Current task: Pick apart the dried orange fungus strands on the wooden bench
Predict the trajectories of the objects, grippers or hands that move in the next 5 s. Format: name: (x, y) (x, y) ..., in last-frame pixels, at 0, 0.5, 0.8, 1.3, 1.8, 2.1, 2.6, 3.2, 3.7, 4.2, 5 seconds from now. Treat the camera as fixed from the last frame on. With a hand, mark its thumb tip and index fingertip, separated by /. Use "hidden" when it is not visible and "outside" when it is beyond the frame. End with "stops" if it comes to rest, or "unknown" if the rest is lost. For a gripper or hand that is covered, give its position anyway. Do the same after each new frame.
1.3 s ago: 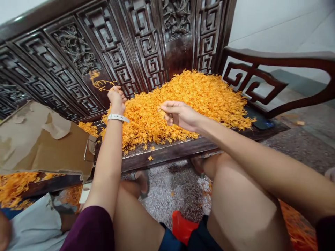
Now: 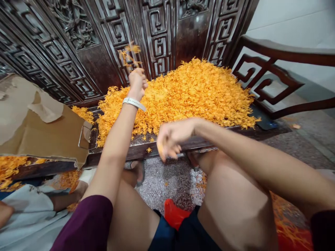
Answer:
orange branching strand: (131, 60) (116, 71) (140, 62) (151, 64) (137, 67) (139, 61) (112, 76) (170, 69) (169, 66) (172, 70) (174, 87)
left hand: (141, 72)/(140, 72) (131, 65)/(131, 69) (154, 67)/(154, 71) (162, 69)/(161, 73) unknown
right hand: (163, 156)/(166, 151) (171, 89)/(165, 98) (175, 85)/(172, 94) (181, 83)/(178, 100) (153, 104)/(167, 115) (152, 114)/(167, 120) (149, 170)/(162, 165) (182, 83)/(176, 100) (174, 88)/(174, 99) (180, 82)/(181, 96) (177, 88)/(177, 96)

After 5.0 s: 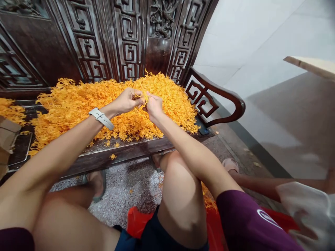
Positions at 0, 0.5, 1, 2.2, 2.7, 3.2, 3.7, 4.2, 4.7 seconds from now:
orange branching strand: (142, 91) (128, 79) (130, 123) (132, 106) (131, 68) (95, 56) (118, 59) (120, 59) (96, 40)
left hand: (147, 104)/(139, 104) (139, 106)/(137, 102) (119, 118)/(121, 120) (133, 102)/(129, 106) (143, 88)/(140, 89) (124, 70)/(121, 72) (142, 81)/(141, 81) (142, 74)/(140, 82) (131, 53)/(133, 62)
right hand: (145, 92)/(144, 99) (142, 88)/(147, 99) (140, 119)/(143, 121) (152, 108)/(148, 104) (141, 96)/(145, 104) (107, 132)/(112, 135) (144, 89)/(145, 96) (163, 79)/(162, 82) (188, 65)/(172, 78)

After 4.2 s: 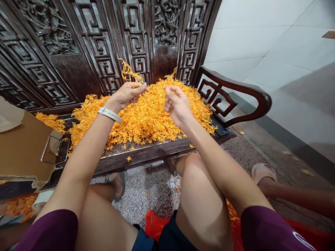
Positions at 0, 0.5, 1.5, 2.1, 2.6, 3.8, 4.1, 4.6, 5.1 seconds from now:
orange branching strand: (131, 75) (112, 65) (153, 90) (138, 81) (93, 61) (110, 75) (102, 69) (132, 69) (95, 81)
left hand: (149, 85)/(148, 91) (139, 69)/(142, 76) (156, 103)/(152, 103) (141, 85)/(136, 88) (129, 63)/(124, 73) (138, 68)/(136, 75) (125, 58)/(126, 71) (154, 67)/(154, 74) (120, 73)/(118, 78)
right hand: (168, 86)/(168, 89) (189, 72)/(176, 84) (160, 98)/(163, 104) (156, 157)/(160, 152) (164, 89)/(154, 101) (154, 193)/(159, 184) (165, 88)/(156, 99) (162, 94)/(162, 102) (141, 145)/(142, 152)

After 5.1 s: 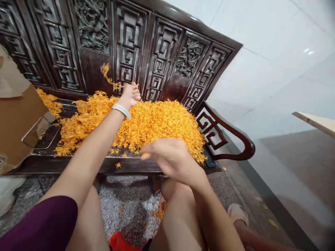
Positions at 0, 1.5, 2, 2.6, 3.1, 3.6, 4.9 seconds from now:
orange branching strand: (115, 82) (152, 98) (146, 93) (86, 80) (114, 70) (115, 72) hidden
left hand: (139, 83)/(137, 87) (165, 97)/(169, 107) (162, 95)/(160, 105) (103, 70)/(109, 83) (136, 67)/(133, 80) (149, 68)/(138, 82) unknown
right hand: (150, 158)/(148, 164) (172, 114)/(171, 120) (173, 118)/(176, 122) (169, 126)/(171, 125) (159, 117)/(155, 120) (153, 122)/(154, 123) (168, 117)/(164, 118)

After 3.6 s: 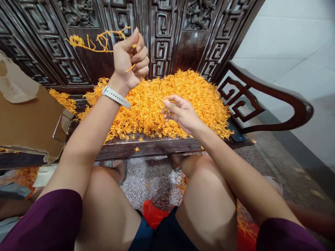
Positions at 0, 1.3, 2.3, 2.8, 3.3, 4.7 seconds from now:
orange branching strand: (106, 42) hidden (255, 155) (208, 172) hidden hidden
right hand: (164, 100)/(166, 102) (182, 92)/(177, 95) (271, 164)/(257, 162) (205, 168)/(210, 168) (128, 130)/(131, 128) unknown

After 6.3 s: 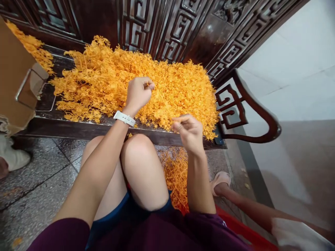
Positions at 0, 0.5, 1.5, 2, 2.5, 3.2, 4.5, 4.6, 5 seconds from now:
orange branching strand: (159, 96) (153, 88) (171, 105) (167, 105) (150, 92) (164, 99) (158, 94) (146, 83) (152, 86)
left hand: (155, 87)/(154, 92) (148, 75)/(150, 83) (180, 104)/(159, 103) (170, 105)/(157, 105) (155, 80)/(142, 88) (169, 91)/(158, 97) (162, 89)/(161, 93) (153, 78)/(150, 83) (158, 79)/(155, 85)
right hand: (174, 121)/(174, 121) (202, 110)/(195, 109) (195, 117)/(196, 119) (179, 128)/(182, 124) (189, 145)/(178, 148) (197, 111)/(196, 107) (157, 145)/(157, 154) (144, 177)/(143, 182) (195, 110)/(187, 107)

